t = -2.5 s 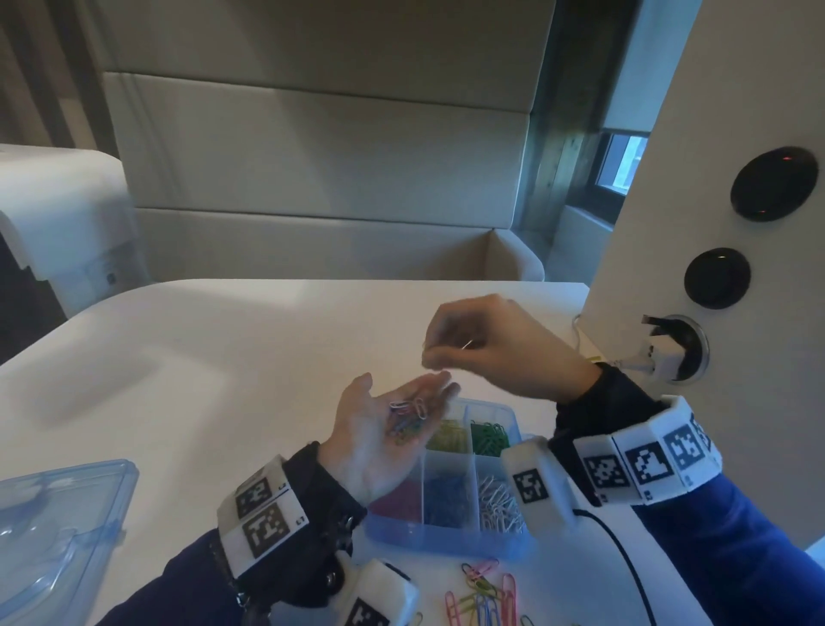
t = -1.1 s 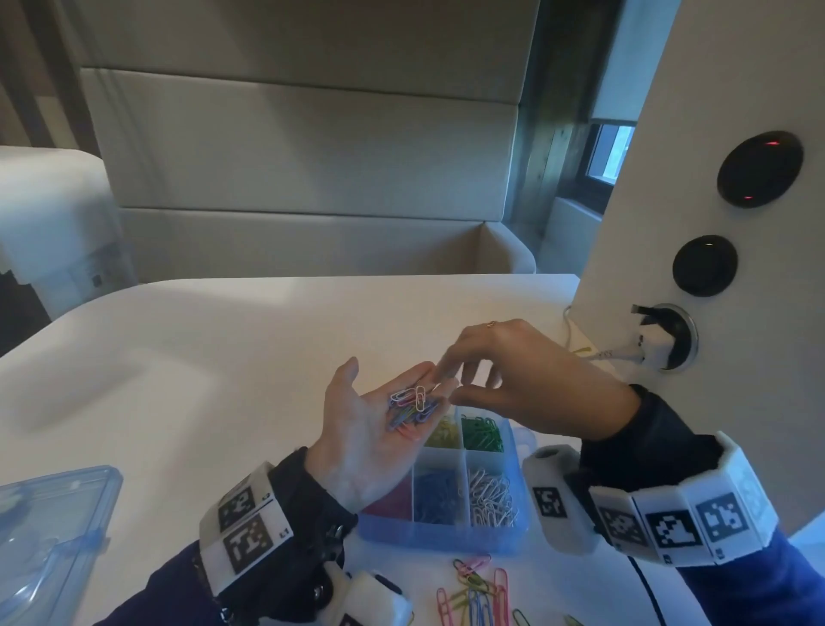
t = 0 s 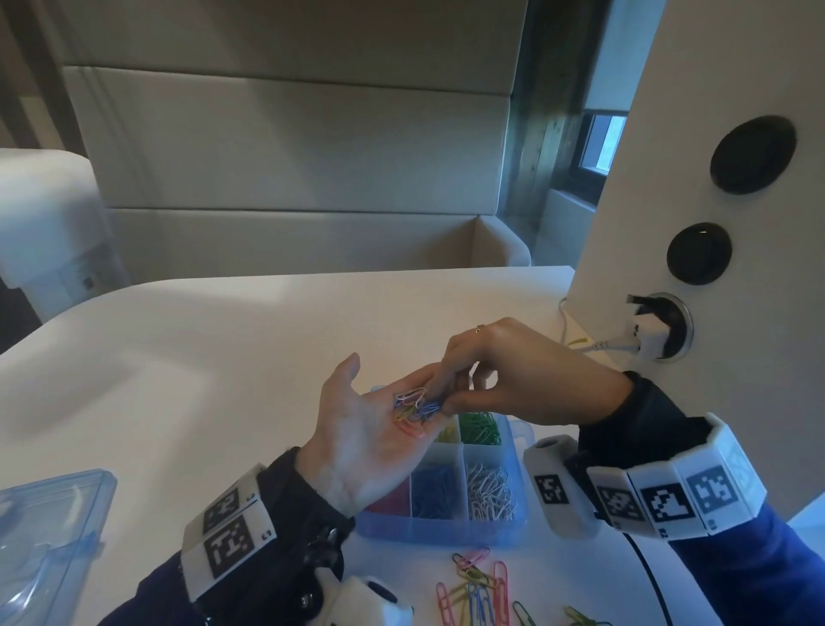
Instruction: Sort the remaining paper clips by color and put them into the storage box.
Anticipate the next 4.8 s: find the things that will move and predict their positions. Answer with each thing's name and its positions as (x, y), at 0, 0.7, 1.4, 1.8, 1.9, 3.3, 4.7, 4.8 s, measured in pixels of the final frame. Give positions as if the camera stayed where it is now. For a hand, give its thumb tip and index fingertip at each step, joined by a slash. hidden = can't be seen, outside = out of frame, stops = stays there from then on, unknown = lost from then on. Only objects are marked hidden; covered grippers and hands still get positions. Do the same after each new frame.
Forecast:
handful of mixed-color paper clips: (414, 409) (413, 419) (398, 409) (402, 407) (398, 402) (422, 424) (392, 422) (392, 420)
left hand: (362, 347)/(457, 375) (422, 379)/(445, 381) (388, 368)/(450, 376) (390, 367)/(451, 375) (379, 367)/(438, 368) (414, 369)/(478, 388) (359, 352)/(447, 373) (362, 351)/(450, 371)
right hand: (439, 408)/(427, 398) (425, 406)/(417, 403) (422, 409)/(405, 405) (429, 414)/(428, 410) (434, 411)/(427, 407) (446, 363)/(440, 364) (395, 428)/(397, 425) (400, 422)/(397, 425)

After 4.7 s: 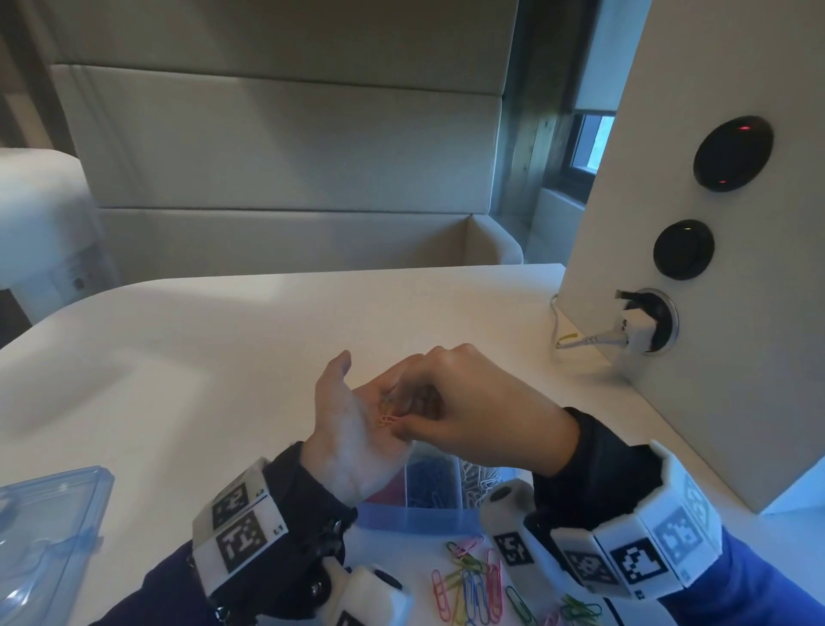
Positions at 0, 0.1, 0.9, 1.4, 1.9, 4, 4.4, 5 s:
handful of mixed-color paper clips: (387, 416) (387, 414) (365, 384) (397, 383) hidden hidden hidden hidden
left hand: (354, 348)/(440, 366) (357, 346)/(443, 365) (347, 337)/(402, 341) (395, 386)/(428, 360) (395, 436)/(468, 375) unknown
right hand: (390, 421)/(391, 418) (395, 415)/(391, 418) (391, 425)/(394, 428) (398, 399)/(404, 375) (418, 409)/(398, 393) (519, 602)/(470, 577) (542, 618)/(542, 579) outside/(510, 581)

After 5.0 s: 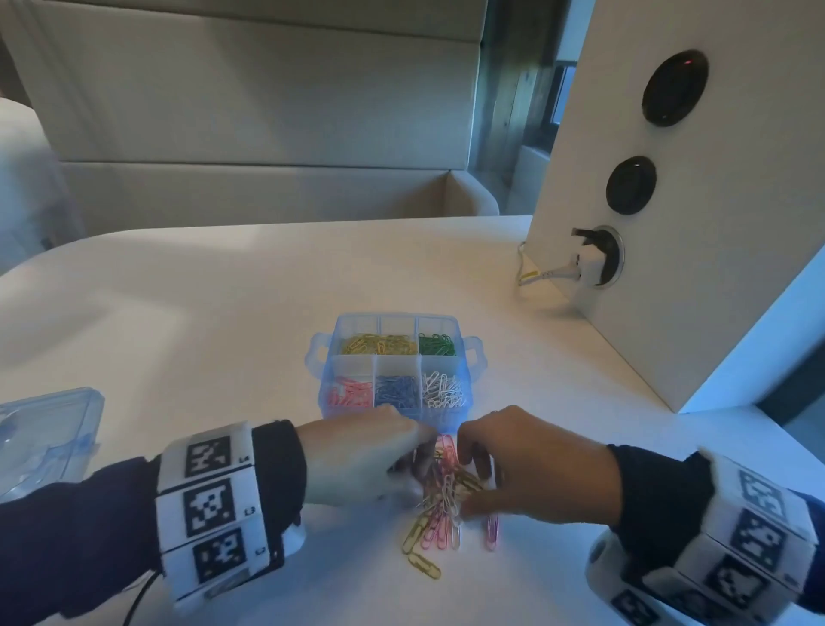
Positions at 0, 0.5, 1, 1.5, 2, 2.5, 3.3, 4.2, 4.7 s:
pile of colored paper clips: (442, 497) (439, 502) (445, 501) (430, 485) stops
bunch of white, yellow, green and pink paper clips: hidden hidden (447, 467) (464, 436) (392, 377) (304, 261) (381, 295) (319, 266) (359, 284)
right hand: (450, 513)/(461, 462) (433, 571)/(424, 468) (443, 476)/(434, 469) (456, 430)/(439, 427) (429, 344)/(408, 327) (377, 302)/(370, 304) (363, 310)/(350, 305) (353, 282)/(346, 275) (376, 283)/(375, 282)

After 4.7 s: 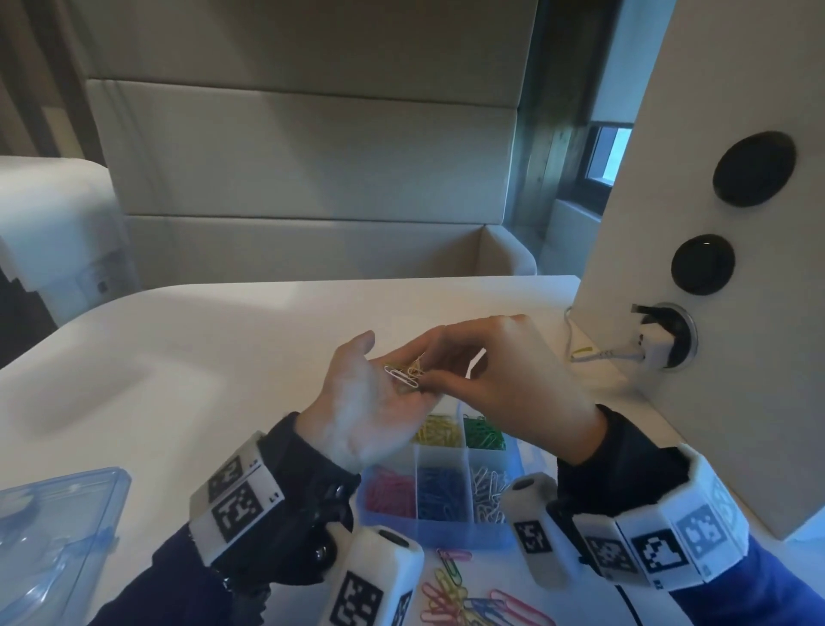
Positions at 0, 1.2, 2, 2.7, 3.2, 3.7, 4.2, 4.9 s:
bunch of white, yellow, green and pink paper clips: (406, 374) (444, 405) (454, 412) (435, 408) (393, 394) hidden hidden (422, 417)
left hand: (381, 324)/(463, 337) (415, 349)/(497, 373) (422, 351)/(498, 384) (414, 354)/(480, 378) (377, 348)/(418, 342) (439, 362)/(458, 383) (401, 330)/(444, 362) (441, 366)/(475, 399)
right hand: (425, 376)/(425, 377) (443, 390)/(444, 391) (467, 397)/(479, 400) (443, 366)/(449, 369) (447, 353)/(450, 348) (440, 357)/(446, 357) (451, 381)/(439, 368) (440, 384)/(441, 382)

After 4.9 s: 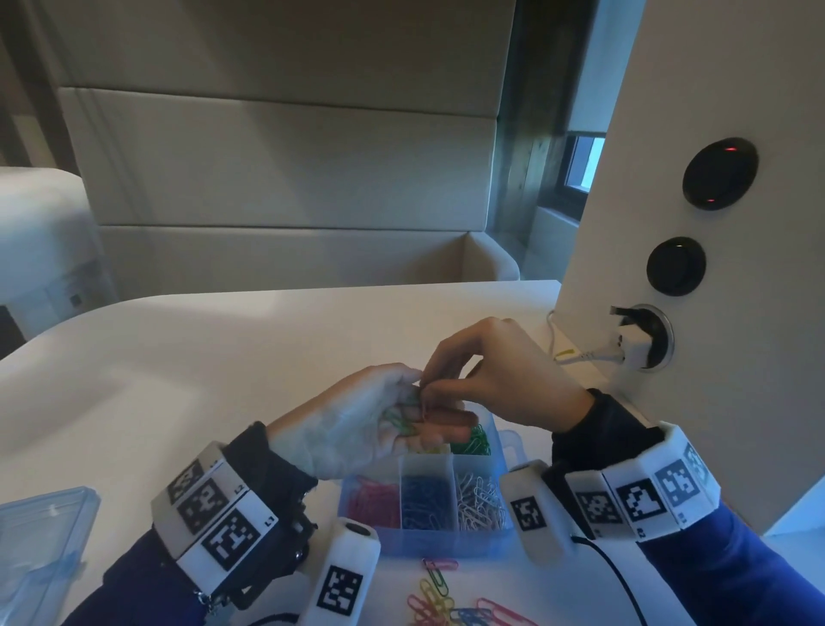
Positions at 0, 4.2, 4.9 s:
small bunch of mostly pink paper clips: hidden (449, 483) (405, 394)
left hand: (423, 372)/(457, 404) (430, 447)/(476, 502) (396, 350)/(457, 374)
right hand: (423, 389)/(423, 388) (440, 513)/(439, 502) (423, 391)/(423, 386)

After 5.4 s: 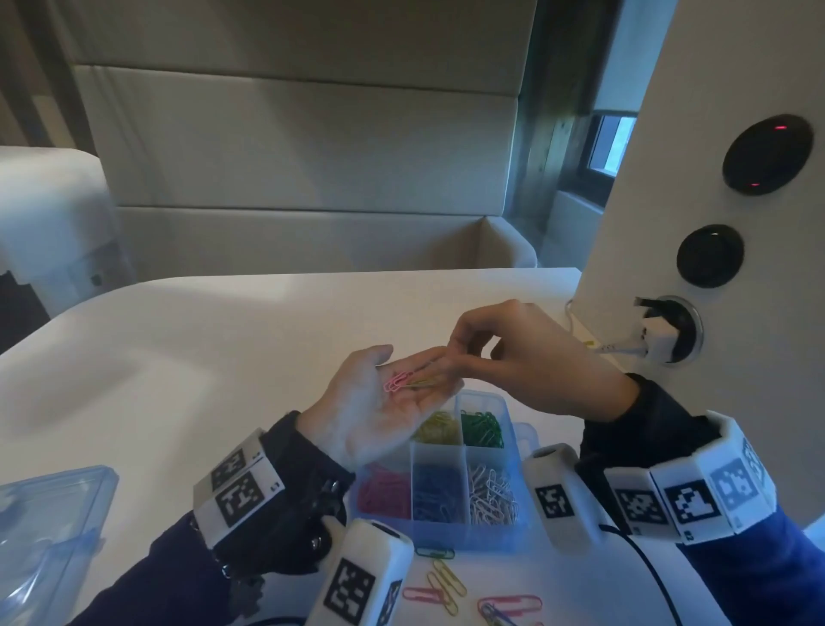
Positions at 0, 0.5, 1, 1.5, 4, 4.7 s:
pile of colored paper clips: (467, 595) (467, 595) (467, 595) (467, 595) outside outside
small bunch of mostly pink paper clips: (401, 381) (411, 377) (381, 367) (402, 369) hidden hidden
left hand: (399, 343)/(454, 361) (403, 330)/(468, 357) (366, 331)/(418, 333) (382, 316)/(467, 340) unknown
right hand: (435, 361)/(449, 365) (436, 378)/(432, 373) (446, 336)/(461, 349) (418, 378)/(419, 367) outside outside/(515, 620)

